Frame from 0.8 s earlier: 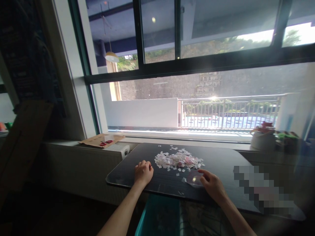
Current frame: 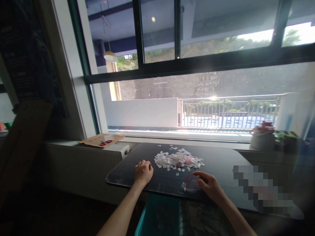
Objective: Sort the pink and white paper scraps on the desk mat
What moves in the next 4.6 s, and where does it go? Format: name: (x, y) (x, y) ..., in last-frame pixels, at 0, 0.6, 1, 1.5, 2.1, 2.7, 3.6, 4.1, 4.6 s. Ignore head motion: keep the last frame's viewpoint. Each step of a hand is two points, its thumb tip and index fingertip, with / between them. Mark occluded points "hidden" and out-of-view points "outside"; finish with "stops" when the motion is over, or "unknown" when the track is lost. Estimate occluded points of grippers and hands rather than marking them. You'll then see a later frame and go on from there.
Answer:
clear pink protractor: (192, 183) (193, 188) (194, 180) (189, 183) (186, 174) (177, 182) (195, 171) (205, 164) (201, 162)
small white paper scrap: (177, 174) (177, 174) (177, 174) (177, 174) (177, 174) (166, 185) hidden hidden hidden
right hand: (199, 179)/(193, 174) (200, 181)/(193, 178) (201, 178)/(195, 173) (196, 180)/(191, 175) (193, 172)/(190, 167) (184, 179)/(180, 174) (198, 171)/(196, 166) (209, 167)/(209, 161) (207, 166)/(204, 163)

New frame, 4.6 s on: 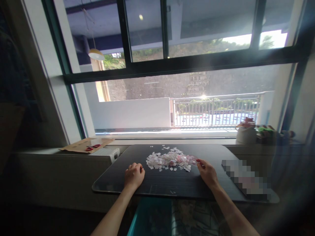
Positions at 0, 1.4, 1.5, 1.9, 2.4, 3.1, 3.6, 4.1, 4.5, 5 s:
clear pink protractor: (192, 161) (198, 165) (195, 167) (195, 166) (198, 167) (198, 173) (196, 181) (196, 184) (197, 184) (197, 171)
pale pink paper scrap: hidden hidden hidden hidden (190, 174) (191, 182) (190, 192) (191, 198) hidden hidden
right hand: (198, 163)/(195, 161) (204, 166)/(201, 164) (203, 166)/(200, 165) (203, 166)/(200, 165) (205, 166)/(202, 166) (206, 169)/(202, 172) (203, 173)/(199, 176) (201, 176)/(198, 180) (202, 176)/(199, 179) (204, 169)/(200, 170)

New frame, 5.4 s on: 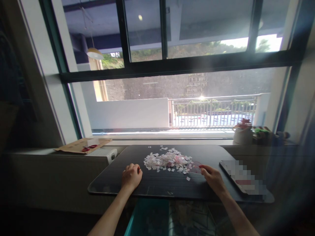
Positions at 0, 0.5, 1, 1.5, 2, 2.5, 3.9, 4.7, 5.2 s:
clear pink protractor: (195, 168) (193, 170) (194, 169) (192, 171) (195, 173) (193, 180) (188, 172) (176, 180) (172, 187)
pale pink paper scrap: (188, 178) (188, 178) (188, 178) (188, 178) (189, 183) (189, 192) hidden hidden hidden
small white paper scrap: hidden (184, 175) (184, 178) (184, 178) (184, 178) (184, 178) (177, 180) (167, 185) hidden
right hand: (201, 169)/(198, 168) (199, 170)/(196, 170) (202, 169)/(198, 169) (198, 171)/(195, 170) (202, 170)/(199, 173) (201, 174)/(198, 178) (195, 172)/(192, 172) (183, 181)/(180, 182) (180, 186)/(178, 188)

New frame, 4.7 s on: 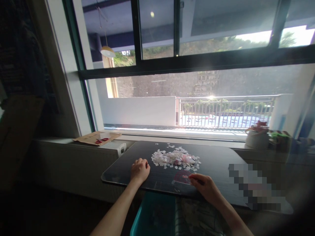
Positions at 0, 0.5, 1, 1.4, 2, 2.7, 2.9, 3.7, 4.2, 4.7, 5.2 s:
clear pink protractor: (183, 178) (179, 184) (179, 185) (205, 169) (199, 175) (201, 183) (201, 184) (203, 177) (206, 171) (274, 212) (268, 209)
pale pink paper scrap: (191, 178) (191, 178) (191, 178) (191, 178) (191, 178) (196, 194) (197, 196) hidden hidden hidden hidden
right hand: (190, 180)/(187, 181) (187, 185)/(184, 186) (187, 187)/(184, 188) (211, 170)/(207, 169) (207, 174)/(203, 172) (209, 177)/(204, 178) (208, 178)/(204, 179) (210, 174)/(206, 175) (216, 173)/(214, 174) (288, 212)/(278, 210) (276, 206)/(278, 215)

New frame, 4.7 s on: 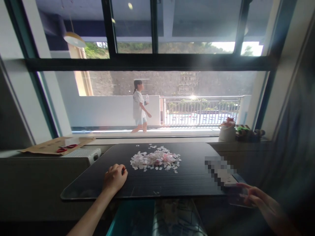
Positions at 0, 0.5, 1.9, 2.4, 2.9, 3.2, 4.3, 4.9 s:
clear pink protractor: (238, 196) (234, 195) (183, 169) (181, 181) (183, 186) (182, 186) (183, 168) (182, 170)
pale rectangular paper scrap: (176, 171) (176, 171) (176, 171) (174, 189) (175, 194) (172, 194) (172, 177) (172, 177)
right hand: (248, 194)/(241, 193) (239, 190)/(241, 198) (187, 169)/(186, 171) (187, 177)/(186, 181) (189, 179)/(189, 184) (187, 179)/(187, 183) (189, 168)/(186, 169) (188, 169)/(186, 172)

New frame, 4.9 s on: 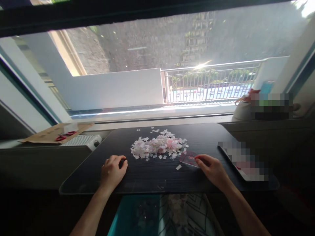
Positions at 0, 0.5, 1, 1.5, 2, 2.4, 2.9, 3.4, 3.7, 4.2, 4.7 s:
clear pink protractor: (190, 159) (187, 160) (187, 160) (190, 156) (189, 166) (190, 172) (188, 179) (184, 156) (179, 158) (183, 158) (179, 164)
pale rectangular paper scrap: (178, 167) (178, 167) (178, 167) (178, 167) (180, 173) (179, 184) (181, 194) hidden hidden hidden hidden
right hand: (197, 159)/(195, 160) (196, 161)/(193, 164) (195, 162)/(193, 165) (198, 160)/(195, 159) (199, 163)/(196, 165) (198, 166)/(196, 170) (196, 174)/(194, 178) (191, 156)/(187, 155) (188, 157)/(185, 156) (189, 158)/(186, 156) (187, 161)/(184, 161)

